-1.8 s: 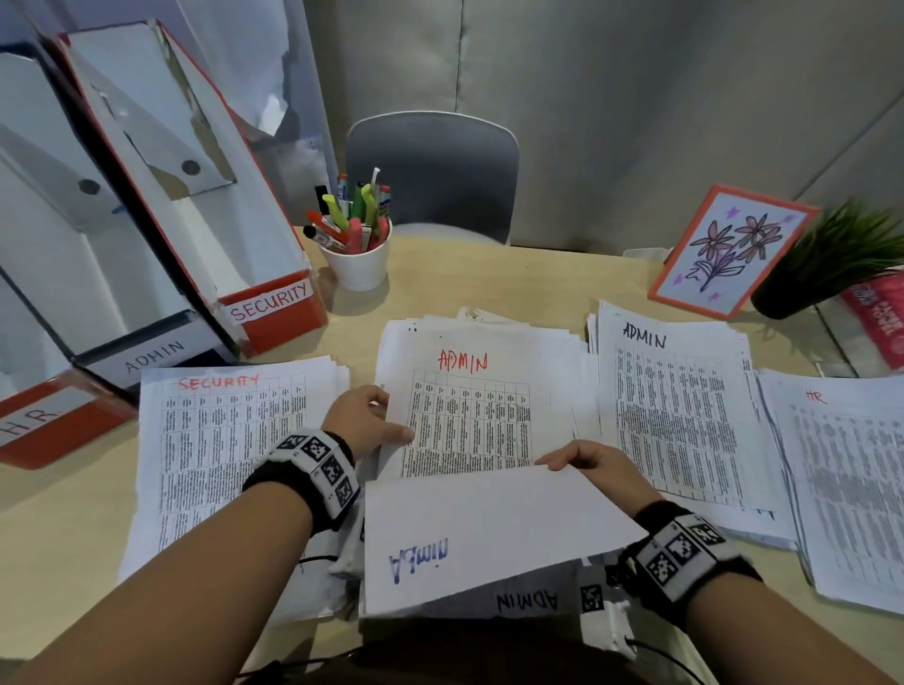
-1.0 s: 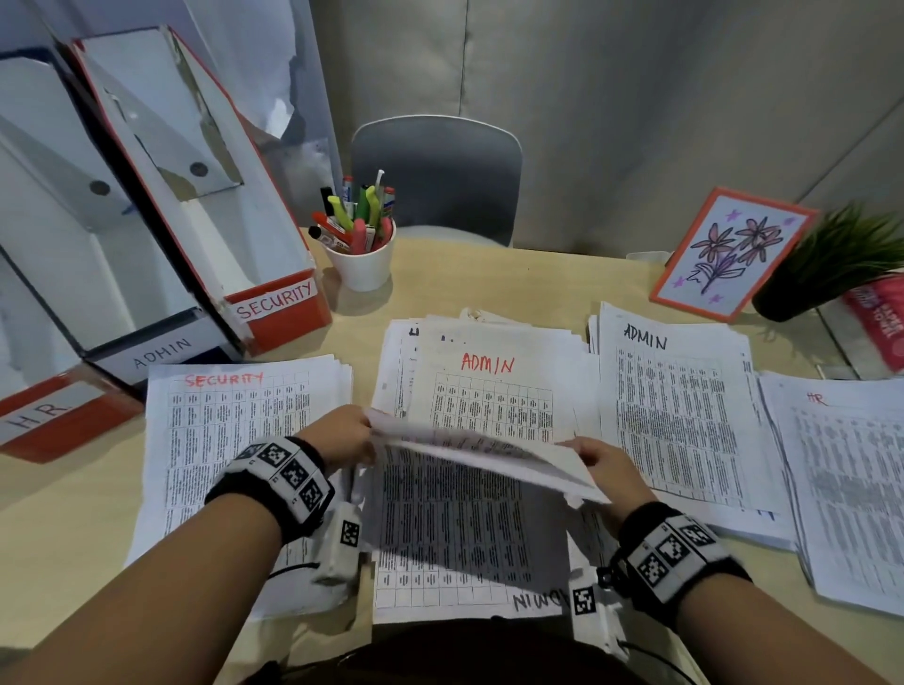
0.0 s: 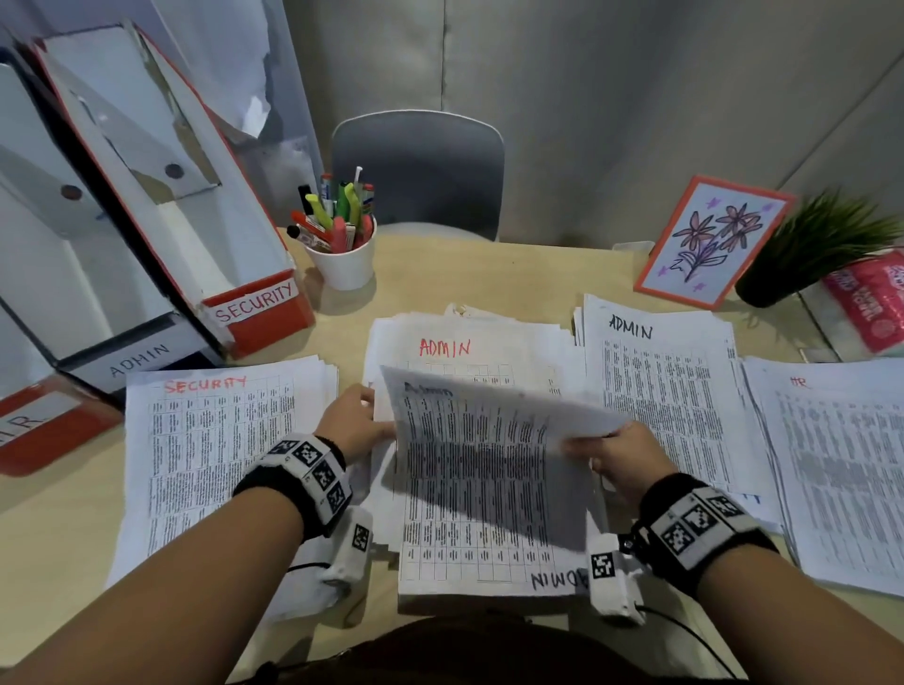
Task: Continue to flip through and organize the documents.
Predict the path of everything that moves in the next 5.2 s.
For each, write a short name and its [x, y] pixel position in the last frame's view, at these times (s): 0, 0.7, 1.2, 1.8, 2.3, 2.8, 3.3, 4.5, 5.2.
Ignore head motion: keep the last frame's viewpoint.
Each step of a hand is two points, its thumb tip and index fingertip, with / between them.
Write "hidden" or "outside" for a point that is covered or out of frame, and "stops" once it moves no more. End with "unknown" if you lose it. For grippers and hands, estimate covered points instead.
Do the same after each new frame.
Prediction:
bunch of Admin sheets: [492, 473] [481, 473] [485, 423] [503, 375] [507, 350] [670, 391] [680, 411] [668, 411] hidden
single sheet headed Admin in blue: hidden hidden hidden hidden [466, 402] [466, 402] [466, 402] [458, 446] [611, 390]
left hand: [401, 432]/[381, 407] [432, 450]/[423, 430] [421, 374]/[428, 367] [423, 405]/[437, 366] [415, 385]/[426, 361] [604, 400]/[573, 398] [630, 411]/[602, 404] [405, 454]/[367, 425] [425, 443]/[372, 389]
right hand: [564, 449]/[568, 434] [550, 450]/[552, 442] [553, 406]/[566, 376] [562, 421]/[551, 410] [566, 413]/[565, 392] [745, 433]/[749, 439] [727, 446]/[749, 432] [513, 433]/[541, 424] [654, 427]/[658, 424]

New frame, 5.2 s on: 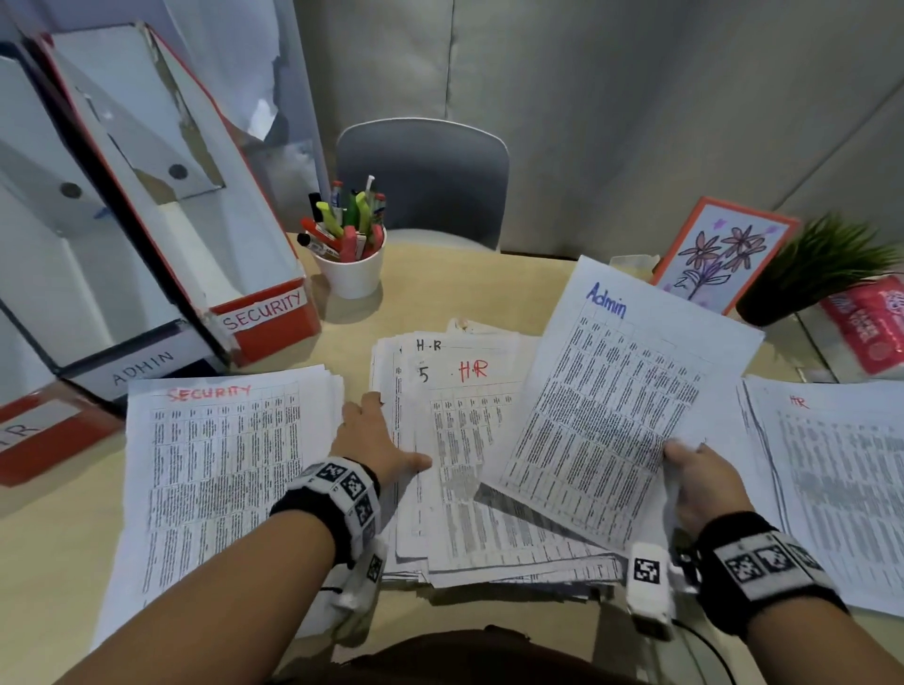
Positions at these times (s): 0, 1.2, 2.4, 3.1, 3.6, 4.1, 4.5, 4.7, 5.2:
single sheet headed Admin in blue: [619, 407] [626, 420] [687, 430] stops
bunch of sheets headed 5 HR: [477, 459] [436, 446] [482, 451] [483, 534] [490, 461] [478, 506] [488, 535] [484, 543] [484, 486]
left hand: [433, 458]/[379, 401] [372, 421]/[366, 420] [401, 446]/[410, 434] [430, 404]/[383, 365] [385, 439]/[407, 419] [377, 459]/[409, 447] [427, 412]/[411, 395] [441, 423]/[412, 394] [418, 426]/[425, 416]
right hand: [661, 445]/[664, 441] [704, 420]/[693, 430] [539, 456]/[543, 439] [534, 482]/[530, 477] [565, 445]/[563, 452] [542, 478]/[546, 467] [555, 499]/[554, 489] [550, 495]/[549, 488] [555, 451]/[555, 448]

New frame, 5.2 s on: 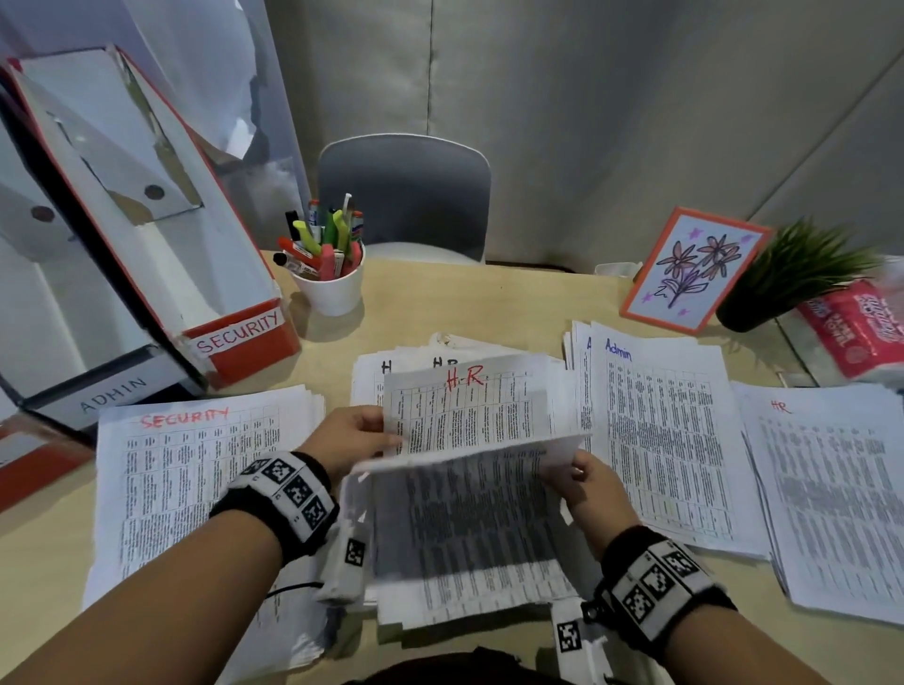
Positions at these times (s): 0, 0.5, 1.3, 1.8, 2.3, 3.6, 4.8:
bunch of sheets headed 5 HR: [466, 506] [466, 473] [461, 417] [572, 417] hidden [837, 496] [837, 496]
left hand: [399, 445]/[406, 435] [398, 391]/[412, 416] [381, 416]/[391, 384] [406, 448]/[412, 436] unknown
right hand: [538, 466]/[538, 463] [531, 452]/[555, 424] [551, 450]/[555, 464] [718, 472]/[715, 477] unknown

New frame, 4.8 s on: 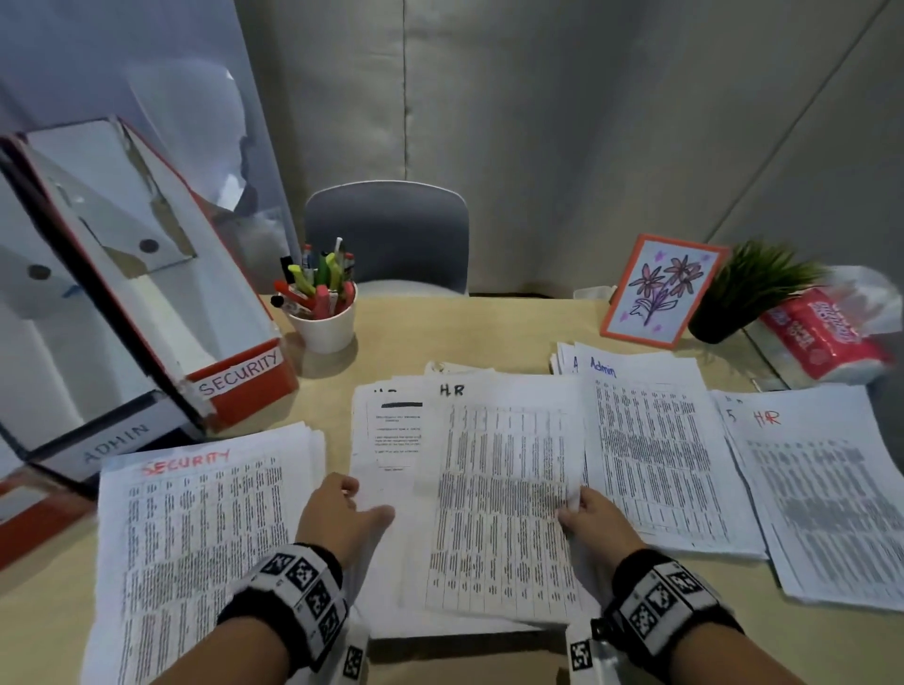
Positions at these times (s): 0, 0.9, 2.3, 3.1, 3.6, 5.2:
bunch of sheets headed H.R in black: [501, 497] [487, 498] [463, 557] [466, 506] [457, 483] hidden
left hand: [390, 506]/[360, 489] [358, 490]/[354, 468] [369, 518]/[381, 488] [369, 456]/[367, 455] [406, 494]/[401, 479] unknown
right hand: [560, 512]/[555, 507] [554, 504]/[543, 499] [537, 531]/[529, 527] [533, 497]/[528, 506] [527, 462]/[525, 456] unknown

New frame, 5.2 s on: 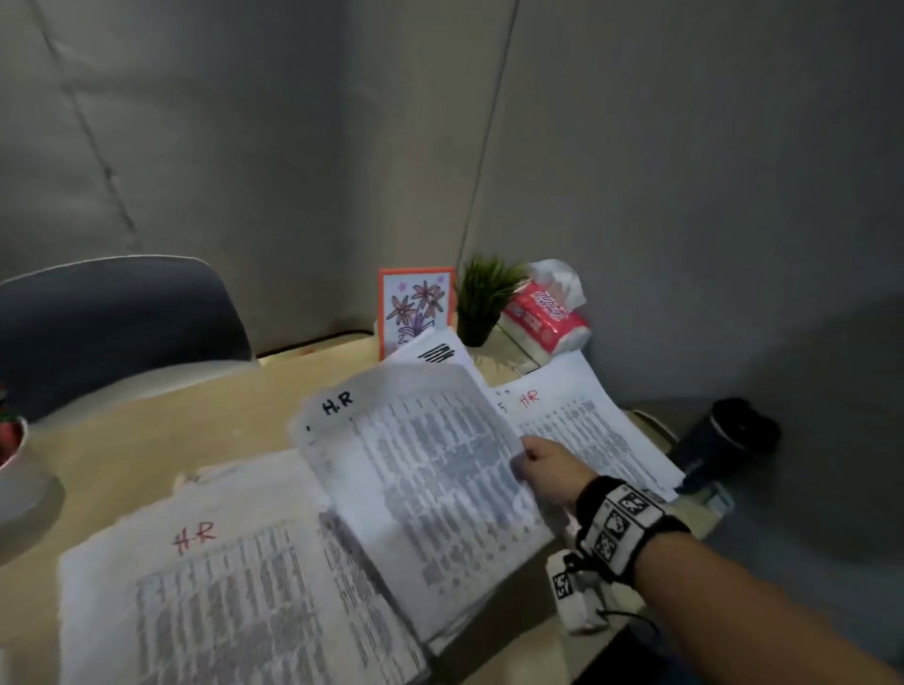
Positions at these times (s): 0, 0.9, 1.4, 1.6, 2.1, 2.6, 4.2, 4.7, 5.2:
single sheet headed H-R in red: [219, 600] [219, 600] [219, 600] [219, 600] [219, 600] [278, 589] hidden hidden [586, 437]

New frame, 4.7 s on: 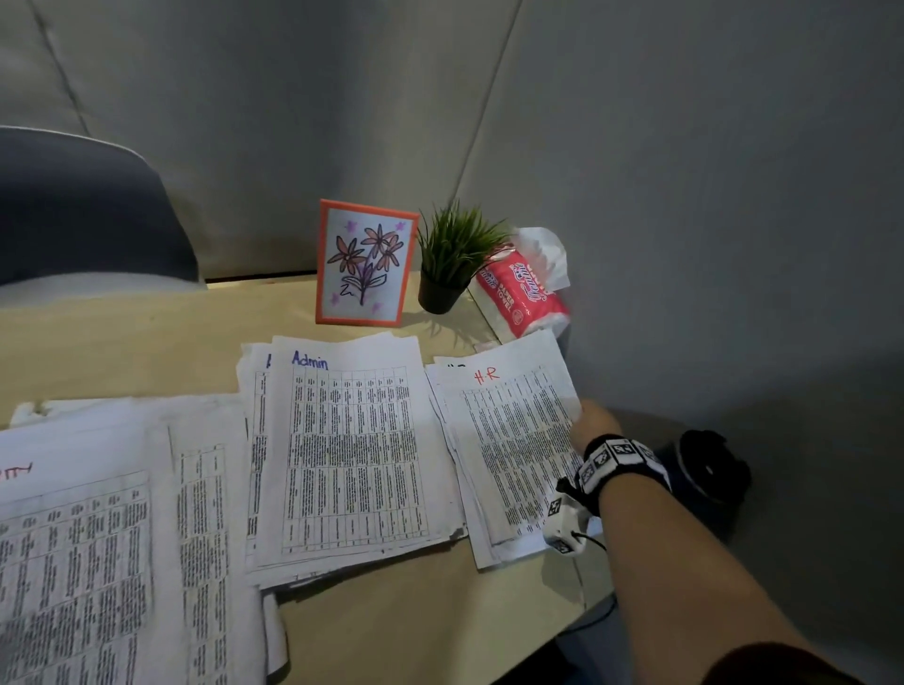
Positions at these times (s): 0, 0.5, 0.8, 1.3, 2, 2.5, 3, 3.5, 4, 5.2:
bunch of SECURITY sheets: [64, 572] [64, 572] [64, 572] outside outside outside outside outside outside outside

